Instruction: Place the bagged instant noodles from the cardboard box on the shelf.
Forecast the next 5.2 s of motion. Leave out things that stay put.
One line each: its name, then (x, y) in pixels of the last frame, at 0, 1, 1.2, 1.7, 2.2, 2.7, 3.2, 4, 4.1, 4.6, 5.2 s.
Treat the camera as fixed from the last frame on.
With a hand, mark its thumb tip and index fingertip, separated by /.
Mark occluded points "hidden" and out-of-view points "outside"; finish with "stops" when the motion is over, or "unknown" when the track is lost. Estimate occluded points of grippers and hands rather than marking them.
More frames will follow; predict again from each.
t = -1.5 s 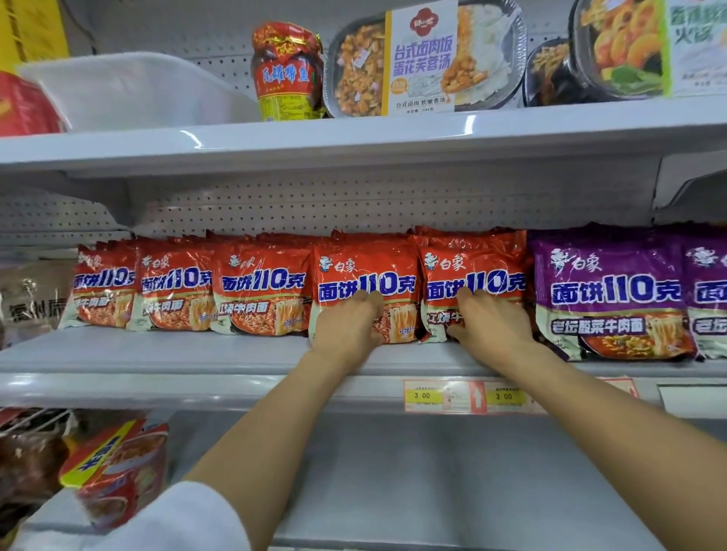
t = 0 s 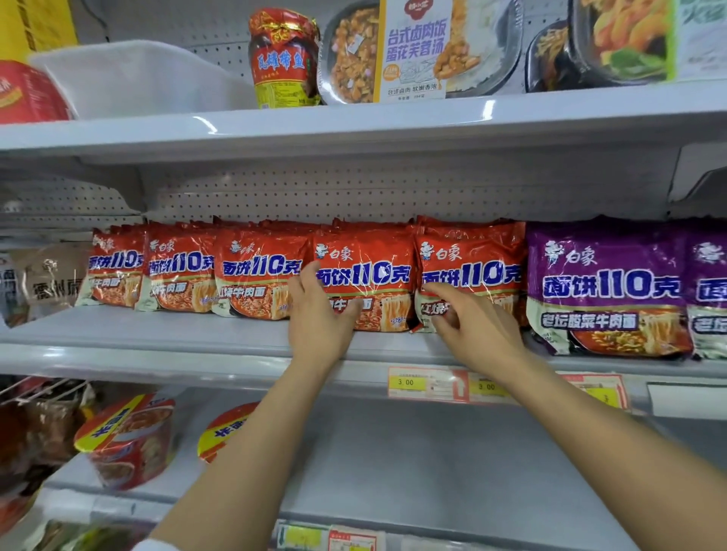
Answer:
left hand: (361, 297)/(318, 261) (409, 529)/(415, 532) outside outside outside outside outside outside outside outside outside
right hand: (433, 312)/(423, 275) (500, 516)/(479, 489) outside outside outside outside outside outside outside outside outside

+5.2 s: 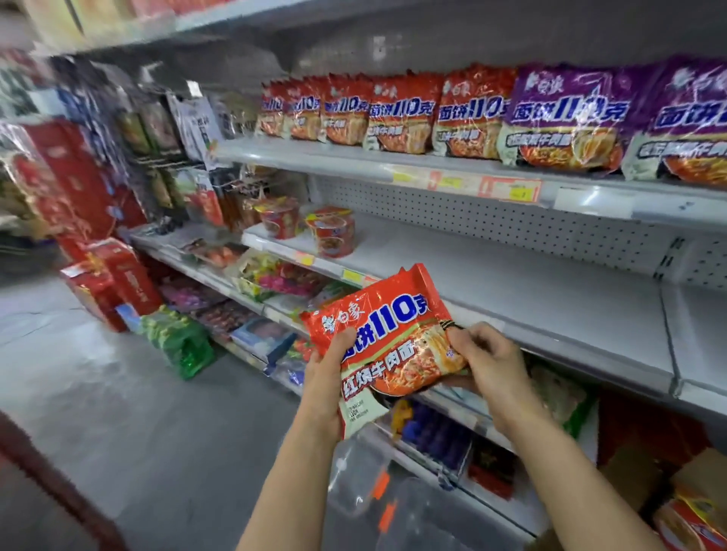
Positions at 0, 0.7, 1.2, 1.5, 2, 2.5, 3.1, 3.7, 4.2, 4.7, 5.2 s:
red instant noodle bag: (384, 347) (230, 306) (215, 253) (222, 203) (243, 149) (249, 103) (264, 97) (277, 107) (263, 103) (269, 105) (260, 101)
red instant noodle bag: hidden hidden hidden hidden (203, 136) (226, 110) (251, 107) (257, 111) (252, 108) (255, 108) (246, 105)
left hand: (365, 332)/(355, 340) (184, 284)/(203, 295) (164, 221)/(185, 236) (177, 176)/(192, 190) (216, 145)/(227, 154) (221, 107)/(228, 108) (237, 104)/(243, 99) (245, 105)/(247, 97) (251, 130)/(242, 89) (257, 129)/(236, 85) (256, 102)/(238, 77)
right hand: (448, 331)/(449, 347) (232, 281)/(244, 278) (208, 233)/(222, 235) (217, 184)/(229, 187) (237, 130)/(247, 133) (249, 93)/(274, 103) (273, 92)/(285, 96) (284, 104)/(311, 95) (278, 133)/(271, 89) (280, 133)/(281, 90) (277, 120)/(283, 94)

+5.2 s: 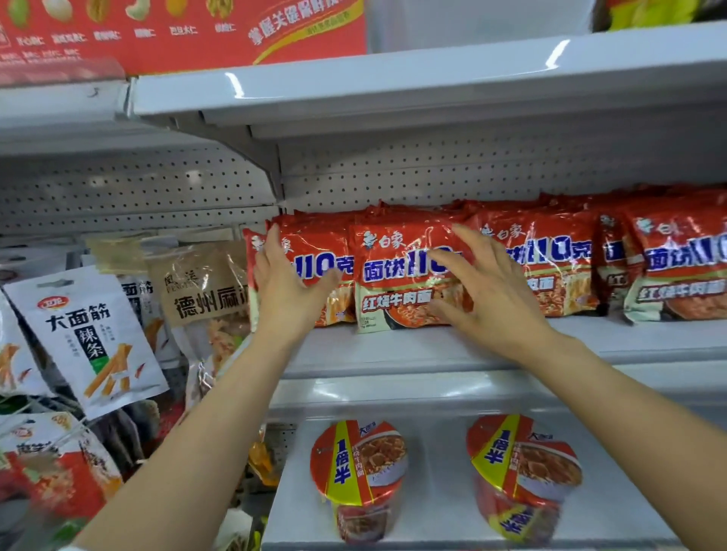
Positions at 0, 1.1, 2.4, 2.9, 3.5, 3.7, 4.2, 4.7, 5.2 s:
red instant noodle bag: (411, 273) (434, 272) stops
left hand: (337, 268)/(272, 221) outside outside outside outside outside outside outside outside
right hand: (429, 302)/(430, 248) outside unknown

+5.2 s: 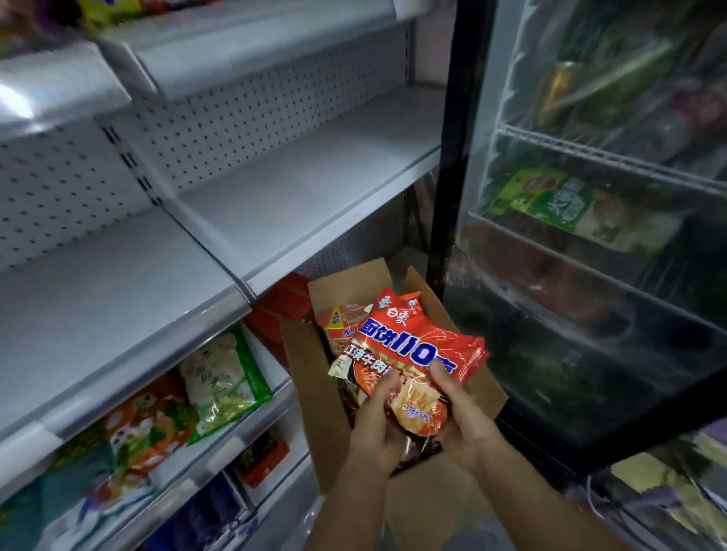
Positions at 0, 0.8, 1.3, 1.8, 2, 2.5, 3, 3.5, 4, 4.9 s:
red instant noodle bag: (409, 364) (304, 454) (2, 533) outside hidden hidden hidden hidden hidden hidden
left hand: (406, 375)/(410, 374) (203, 426)/(236, 410) outside unknown
right hand: (424, 367)/(419, 367) (321, 469)/(339, 420) outside/(71, 477) unknown

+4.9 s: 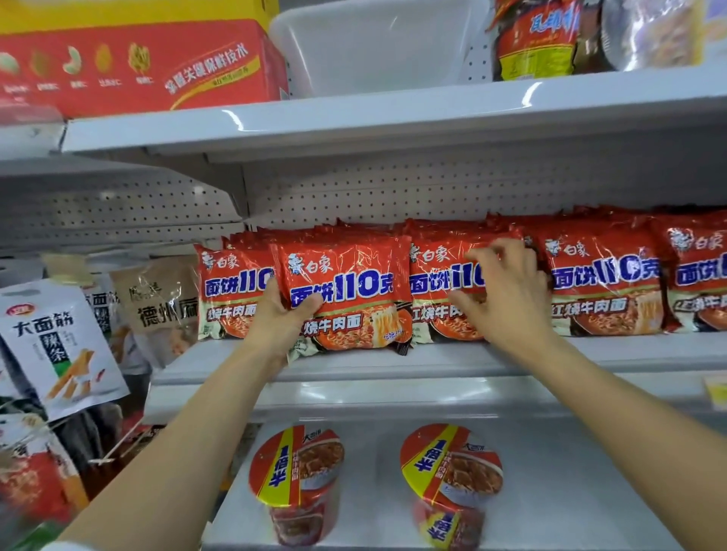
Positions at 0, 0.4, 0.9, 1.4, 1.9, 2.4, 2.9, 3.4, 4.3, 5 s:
red instant noodle bag: (468, 284) (467, 283) (468, 285) (462, 283) (443, 277) stops
left hand: (323, 291)/(299, 275) (386, 326)/(291, 258) (381, 323)/(297, 259) (397, 308)/(348, 270) (560, 369)/(554, 353) (690, 483)/(688, 467) outside outside outside outside
right hand: (449, 293)/(472, 250) (429, 327)/(448, 254) (440, 328)/(456, 259) (479, 323)/(479, 281) (652, 372)/(633, 350) outside outside outside outside outside

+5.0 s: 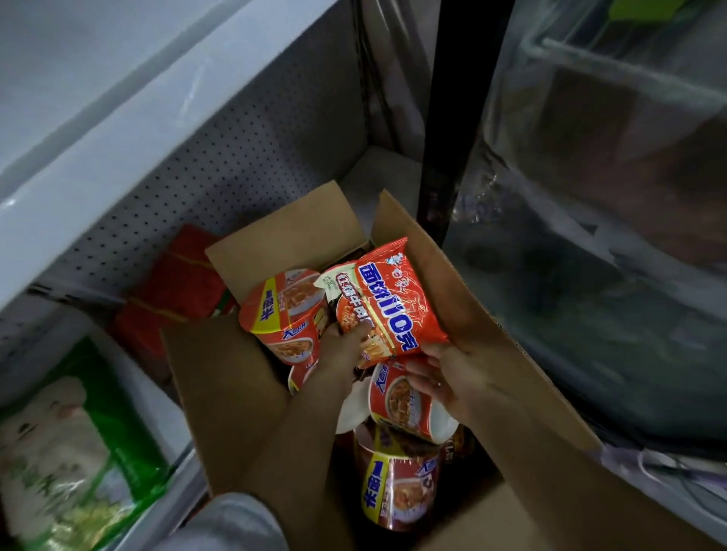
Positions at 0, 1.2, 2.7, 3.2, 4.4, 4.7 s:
right hand: (413, 346)/(416, 343) (425, 326)/(422, 336) unknown

